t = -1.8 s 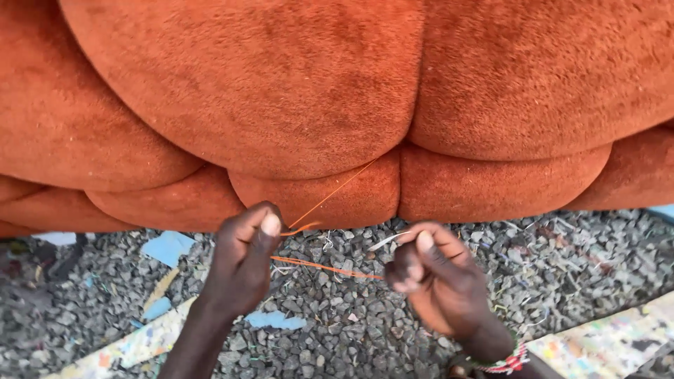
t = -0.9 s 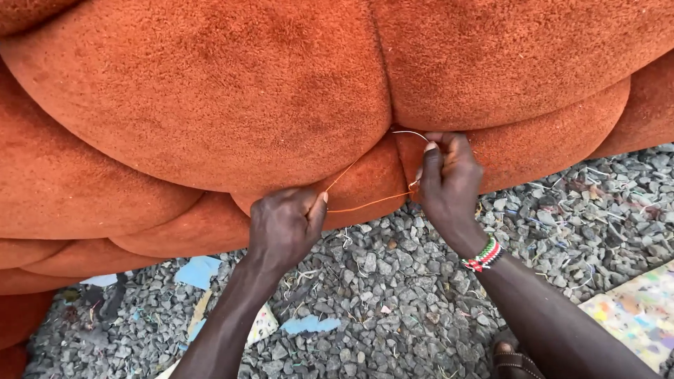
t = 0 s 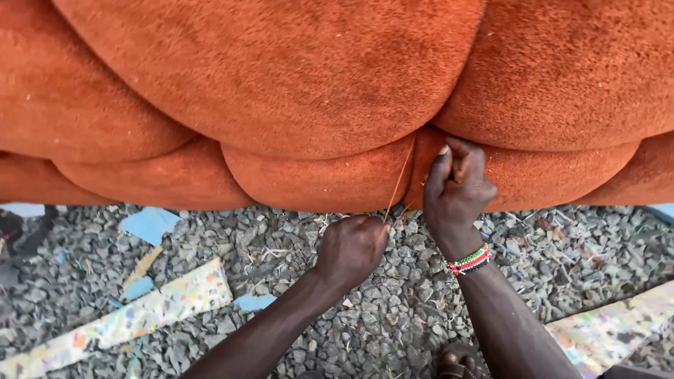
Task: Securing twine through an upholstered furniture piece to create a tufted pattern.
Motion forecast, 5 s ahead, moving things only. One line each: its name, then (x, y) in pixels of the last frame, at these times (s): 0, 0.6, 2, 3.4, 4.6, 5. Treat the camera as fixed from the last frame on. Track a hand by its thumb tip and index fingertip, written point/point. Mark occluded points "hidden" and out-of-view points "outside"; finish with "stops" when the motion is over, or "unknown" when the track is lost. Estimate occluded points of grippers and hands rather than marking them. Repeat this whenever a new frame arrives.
curved metal upholstery needle: (445, 146) (437, 142) (441, 155) (416, 144) hidden hidden
orange twine: (391, 205) (384, 206) (342, 168) (345, 177) (351, 180) (350, 184)
left hand: (385, 229)/(373, 242) (379, 227)/(366, 243) (328, 175)/(306, 201) (336, 186)/(311, 210) (339, 198)/(313, 219) (340, 202)/(315, 223)
right hand: (452, 151)/(447, 142) (443, 148)/(439, 144) (444, 157)/(447, 149) (422, 159)/(419, 155) (428, 135)/(420, 154) (405, 142)/(394, 164)

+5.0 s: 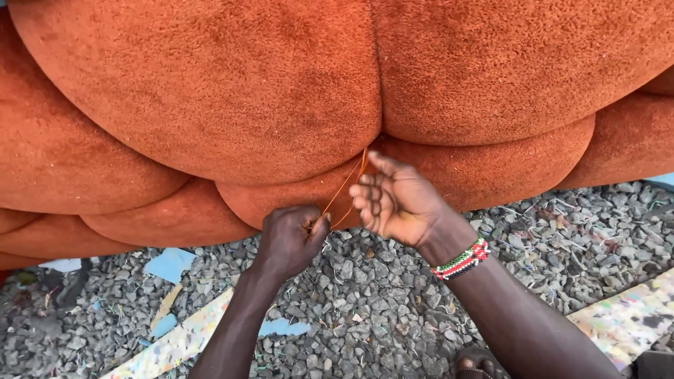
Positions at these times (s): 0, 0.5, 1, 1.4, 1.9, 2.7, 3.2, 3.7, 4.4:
orange twine: (333, 201) (335, 202) (347, 205) (350, 191) (401, 194) (402, 192) (404, 190) (384, 187) hidden
left hand: (326, 218)/(306, 241) (329, 220)/(309, 244) (342, 228)/(324, 251) (343, 227)/(329, 217) (392, 202)/(392, 168) (385, 193)/(395, 161) (383, 194)/(393, 166) (382, 198)/(390, 173) (370, 191)/(383, 169)
right hand: (376, 155)/(369, 176) (407, 151)/(391, 158) (390, 177)/(388, 173) (388, 181)/(378, 181) (390, 182)/(390, 188) (383, 178)/(379, 185) (400, 181)/(397, 188) (384, 190)/(373, 186) (391, 185)/(388, 204)

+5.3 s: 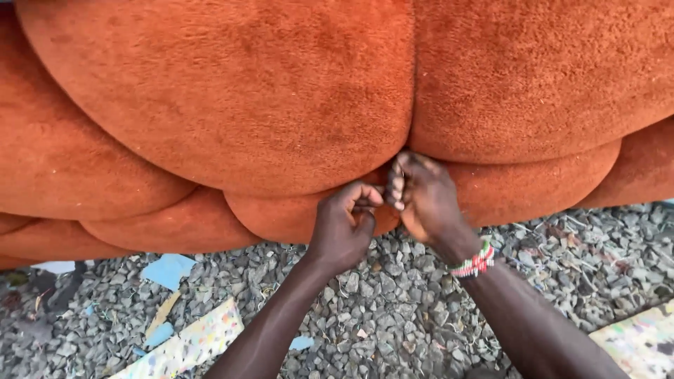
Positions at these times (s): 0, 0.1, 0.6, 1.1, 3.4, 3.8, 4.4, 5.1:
curved metal upholstery needle: (402, 155) (426, 169) outside hidden hidden hidden (478, 163) (430, 152)
orange twine: hidden hidden (464, 197) (481, 100) (532, 231) (499, 243) (471, 239) (413, 204)
left hand: (366, 212)/(379, 204) (364, 208)/(377, 204) (401, 192)/(414, 164) (479, 54)/(409, 119) (453, 168)/(446, 159) (467, 188)/(461, 193) (403, 191)/(415, 196) (400, 191)/(410, 195)
right hand: (400, 161)/(398, 172) (427, 172)/(421, 184) outside unknown

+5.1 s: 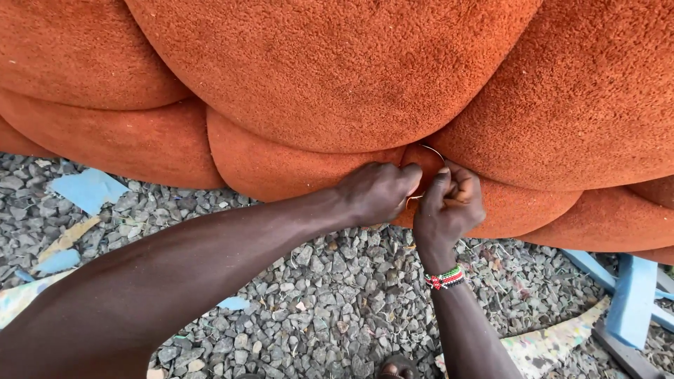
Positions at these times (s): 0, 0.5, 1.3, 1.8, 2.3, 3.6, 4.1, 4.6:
curved metal upholstery needle: (440, 157) (436, 163) (442, 166) (445, 175) (441, 168) (412, 155) stops
orange twine: (408, 201) (407, 211) (403, 203) (404, 203) (412, 211) (407, 208) (412, 193) (418, 191)
left hand: (400, 185)/(408, 192) (399, 186)/(411, 189) (401, 193)/(406, 184) (385, 195)/(390, 191) (382, 195)/(392, 195) (360, 200)/(367, 183) (360, 202)/(368, 174) (374, 221)/(379, 196)
right hand: (453, 170)/(447, 169) (446, 165)/(440, 160) (431, 169)/(435, 158) (452, 175)/(435, 173) (454, 167)/(436, 172) (434, 191)/(447, 172) (452, 176)/(449, 180) (450, 169)/(441, 189)

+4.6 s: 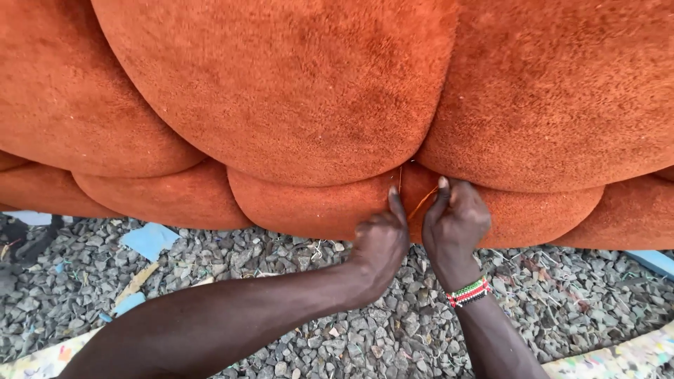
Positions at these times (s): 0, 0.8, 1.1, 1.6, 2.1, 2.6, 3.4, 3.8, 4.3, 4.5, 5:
orange twine: (421, 203) (434, 212) (434, 212) (426, 212) (421, 224) (422, 219) (427, 207) (426, 196) (411, 241) (422, 231) (431, 244)
left hand: (384, 237)/(387, 212) (372, 241)/(372, 204) (358, 234)/(365, 210) (358, 233)/(370, 204) (359, 233)/(368, 208) (359, 236)/(368, 207) (378, 232)/(386, 204) (380, 237)/(387, 204) (377, 239)/(379, 213) (372, 288)/(403, 238) (402, 285)/(386, 223)
right hand: (446, 178)/(441, 198) (451, 182)/(454, 185) (456, 181)/(460, 195) (452, 185)/(436, 185) (451, 186)/(443, 186) (451, 188)/(440, 184) (450, 189)/(441, 184) (443, 197)/(448, 188) (454, 189)/(448, 189) (452, 185)/(445, 184) (457, 186)/(449, 188)

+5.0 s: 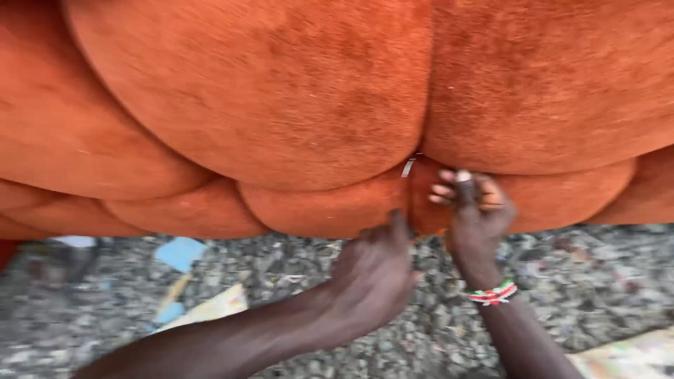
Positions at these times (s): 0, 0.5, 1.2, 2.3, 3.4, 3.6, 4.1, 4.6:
curved metal upholstery needle: (409, 166) (409, 166) (388, 166) (409, 202) (434, 259) (454, 306) hidden hidden
orange twine: (430, 237) (427, 200) (437, 183) (390, 178) (354, 250) (292, 282) (284, 283) (320, 246)
left hand: (405, 282)/(382, 220) (392, 213)/(376, 189) (358, 219)/(364, 201) (394, 210)/(383, 212) outside (333, 367)/outside (325, 371)/outside (325, 294)/(292, 285)
right hand: (449, 175)/(443, 178) (440, 176)/(433, 176) (384, 181)/(389, 189) (428, 195)/(418, 200) outside/(671, 318) (466, 329)/(435, 328) outside (428, 223)/(428, 238)

